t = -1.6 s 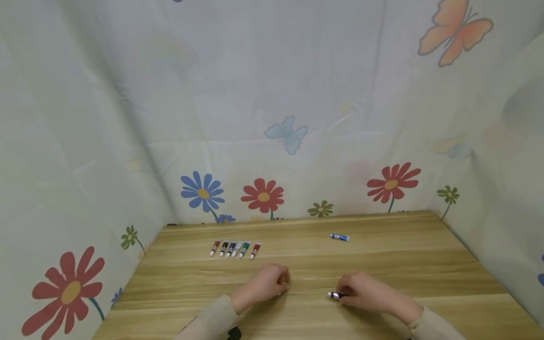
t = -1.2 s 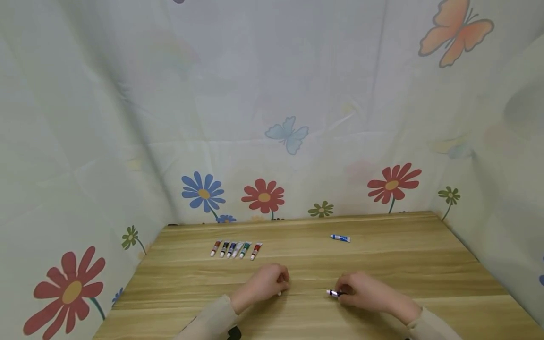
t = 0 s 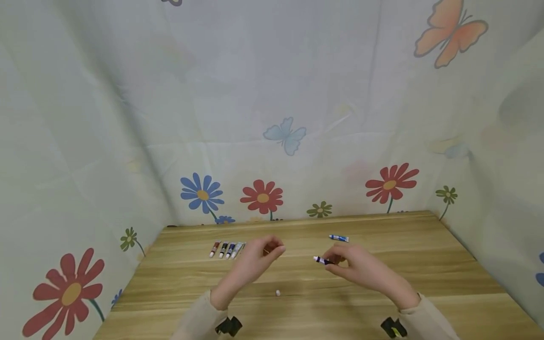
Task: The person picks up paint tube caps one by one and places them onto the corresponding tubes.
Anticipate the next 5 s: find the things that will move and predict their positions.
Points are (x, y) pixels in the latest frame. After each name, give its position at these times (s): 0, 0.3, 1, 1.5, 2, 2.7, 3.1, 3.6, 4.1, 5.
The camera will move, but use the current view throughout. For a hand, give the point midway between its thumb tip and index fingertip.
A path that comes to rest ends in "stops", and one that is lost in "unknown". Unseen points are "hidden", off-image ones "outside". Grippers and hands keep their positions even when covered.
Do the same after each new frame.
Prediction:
purple paint tube: (324, 261) (318, 262) (313, 270) (314, 274) (313, 274) (314, 272) (314, 271) (313, 269) (313, 267) (307, 268)
small white tube cap: (283, 248) (290, 253) (300, 267) (302, 271) (301, 272) (299, 271) (299, 270) (299, 267) hidden hidden
left hand: (279, 247) (287, 251) (298, 264) (299, 266) (298, 269) (298, 267) (297, 266) (297, 264) stops
right hand: (317, 262) (312, 264) (307, 271) (305, 275) (304, 276) (306, 274) (305, 271) stops

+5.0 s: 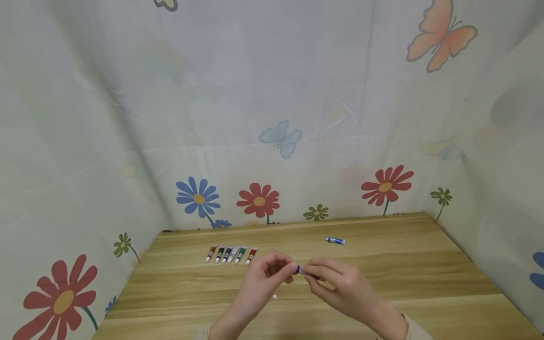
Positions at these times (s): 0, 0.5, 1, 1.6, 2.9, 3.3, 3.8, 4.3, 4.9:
left hand: (291, 264) (294, 267) (287, 260) (281, 259) (282, 263) (282, 263) (284, 269) (280, 265) (280, 268)

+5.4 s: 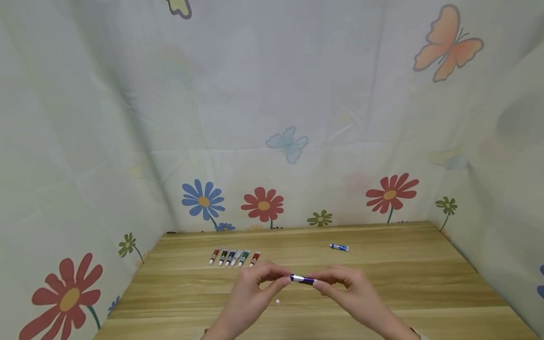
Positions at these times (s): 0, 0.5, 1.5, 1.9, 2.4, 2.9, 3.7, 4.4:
purple paint tube: (303, 280) (304, 277) (302, 271) (301, 272) (303, 272) (302, 276) (293, 274) (278, 278)
small white tube cap: hidden hidden hidden hidden hidden (291, 285) (282, 284) (270, 283)
left hand: (287, 274) (287, 274) (287, 272) (287, 273) (290, 275) (292, 281) (281, 282) (267, 281)
right hand: (305, 278) (306, 273) (304, 267) (304, 268) (308, 263) (305, 263) (317, 250) (329, 238)

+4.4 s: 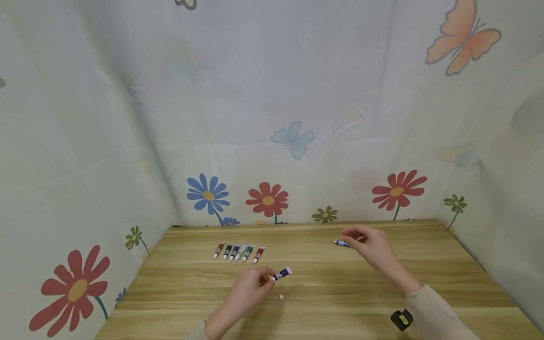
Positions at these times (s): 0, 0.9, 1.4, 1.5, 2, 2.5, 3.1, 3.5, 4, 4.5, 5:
purple paint tube: (282, 274) (269, 269) (268, 260) (268, 259) stops
blue paint tube: (343, 244) (343, 244) (343, 244) (343, 244) (342, 242) (345, 244) (346, 245) (343, 245) (344, 250) (348, 258) (352, 262)
small white tube cap: (274, 279) hidden hidden hidden hidden hidden hidden (263, 261) stops
left hand: (271, 277) (259, 268) (257, 262) (258, 261) (257, 260) (257, 259) (257, 259) (258, 262) (260, 271) (267, 277) (276, 285)
right hand: (334, 235) (338, 237) (333, 236) (333, 237) (335, 240) (336, 247) (336, 246) (335, 245) (336, 250) (340, 257) (342, 260)

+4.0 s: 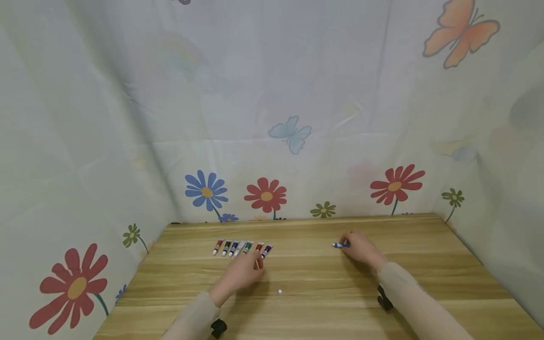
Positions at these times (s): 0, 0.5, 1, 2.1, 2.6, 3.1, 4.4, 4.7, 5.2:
blue paint tube: (342, 246) (344, 252) (348, 256) (343, 265) (335, 254) (321, 252) (310, 258) (306, 263) (306, 264)
small white tube cap: (280, 292) (280, 292) (280, 292) hidden hidden hidden (283, 251) (287, 257) (292, 261)
left hand: (259, 267) (265, 273) (274, 281) (278, 286) (273, 271) (274, 262) (280, 252) (284, 258) (288, 261)
right hand: (334, 245) (338, 252) (340, 255) (335, 264) (327, 253) (314, 252) (301, 258) (298, 263) (298, 265)

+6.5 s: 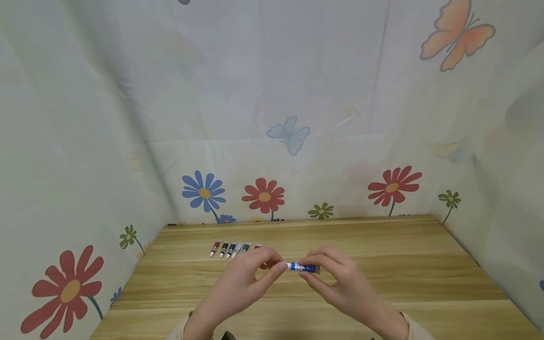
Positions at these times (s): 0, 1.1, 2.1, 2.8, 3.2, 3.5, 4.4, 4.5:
blue paint tube: (303, 267) (304, 271) (295, 271) (294, 274) (293, 275) (297, 278) (296, 280) (294, 275)
small white tube cap: (286, 265) (286, 268) (279, 266) (280, 271) (281, 272) (282, 279) (287, 287) (284, 283)
left hand: (281, 265) (284, 265) (277, 265) (278, 270) (279, 272) (281, 277) (286, 284) (283, 280)

